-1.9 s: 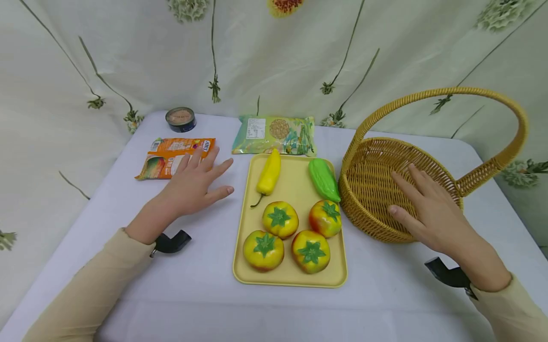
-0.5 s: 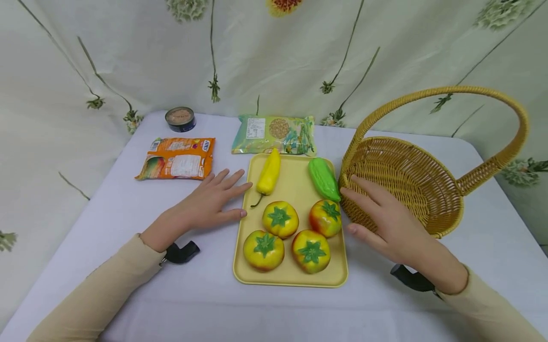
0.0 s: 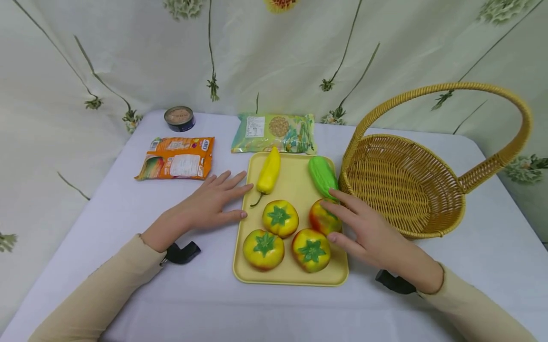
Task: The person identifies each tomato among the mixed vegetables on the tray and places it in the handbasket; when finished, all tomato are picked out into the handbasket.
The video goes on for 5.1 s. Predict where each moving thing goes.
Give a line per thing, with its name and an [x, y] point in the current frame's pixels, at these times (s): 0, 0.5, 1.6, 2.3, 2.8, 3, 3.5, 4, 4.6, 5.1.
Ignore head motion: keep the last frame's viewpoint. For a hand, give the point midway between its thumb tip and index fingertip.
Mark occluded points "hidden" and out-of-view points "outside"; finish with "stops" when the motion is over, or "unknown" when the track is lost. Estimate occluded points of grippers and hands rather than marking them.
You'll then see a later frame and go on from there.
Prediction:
yellow-red tomato: [325, 218] [325, 218] [322, 216] [320, 217] [320, 217] [320, 217] [322, 215] [338, 207] [358, 193] [370, 182]
right hand: [312, 219] [311, 215] [310, 216] [306, 220] [307, 220] [307, 220] [310, 218] [328, 210] [348, 193] [362, 179]

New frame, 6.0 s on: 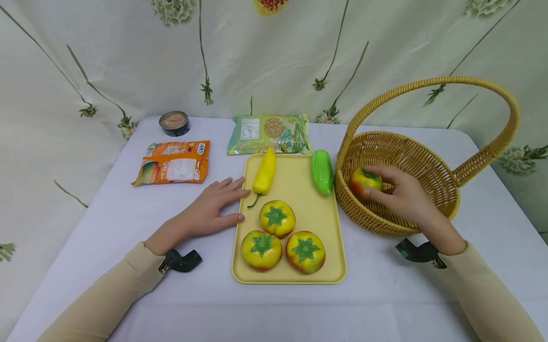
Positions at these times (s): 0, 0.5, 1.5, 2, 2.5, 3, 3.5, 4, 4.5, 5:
right hand: [352, 180] [349, 186] [349, 184] [350, 185] [350, 183] [351, 181] [359, 175] [356, 177] [333, 207] [307, 242]

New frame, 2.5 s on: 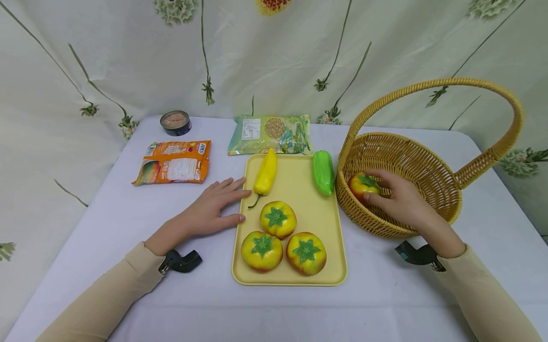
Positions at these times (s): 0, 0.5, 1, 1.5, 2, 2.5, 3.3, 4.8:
right hand: [351, 184] [353, 182] [361, 176] [358, 179] [334, 209] [308, 243] [300, 265] [299, 265]

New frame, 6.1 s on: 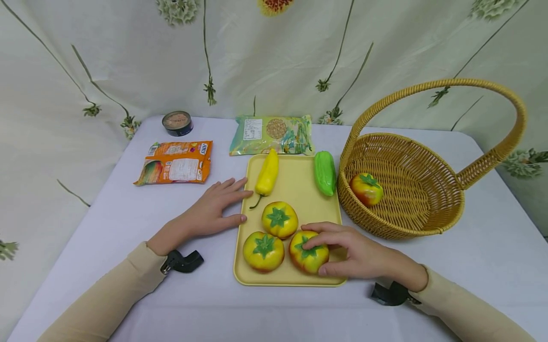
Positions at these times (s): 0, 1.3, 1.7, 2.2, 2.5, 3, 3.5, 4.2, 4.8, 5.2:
yellow-red tomato: [309, 252] [349, 212] [361, 202] [386, 190] [396, 186] [401, 182] [398, 180] [397, 185] stops
right hand: [300, 260] [341, 221] [353, 209] [378, 195] [388, 190] [392, 183] [388, 179] [382, 183] stops

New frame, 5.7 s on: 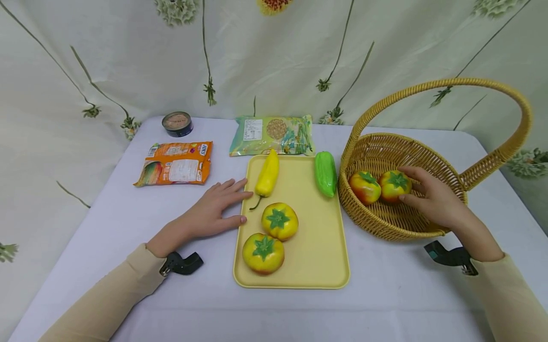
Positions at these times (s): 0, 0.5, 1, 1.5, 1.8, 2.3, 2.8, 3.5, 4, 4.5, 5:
right hand: [386, 182] [385, 181] [384, 180] [386, 177] [377, 181] [326, 201] [280, 216] [268, 230] [269, 227] stops

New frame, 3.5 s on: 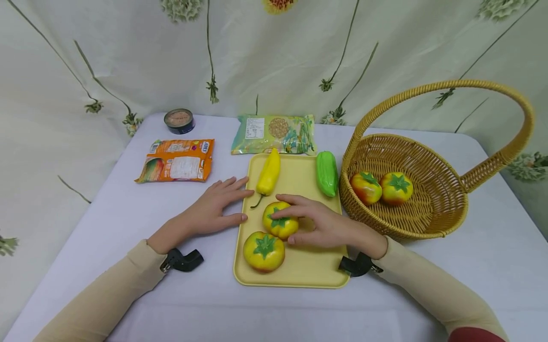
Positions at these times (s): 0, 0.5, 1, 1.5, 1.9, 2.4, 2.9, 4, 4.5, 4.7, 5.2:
yellow-red tomato: [281, 219] [281, 219] [282, 218] [281, 218] [281, 218] [281, 217] [283, 217] [343, 204] [384, 197] [392, 197] [394, 200]
right hand: [269, 228] [271, 226] [271, 223] [271, 223] [271, 223] [270, 223] [272, 223] [336, 210] [376, 203] [384, 202] [386, 205]

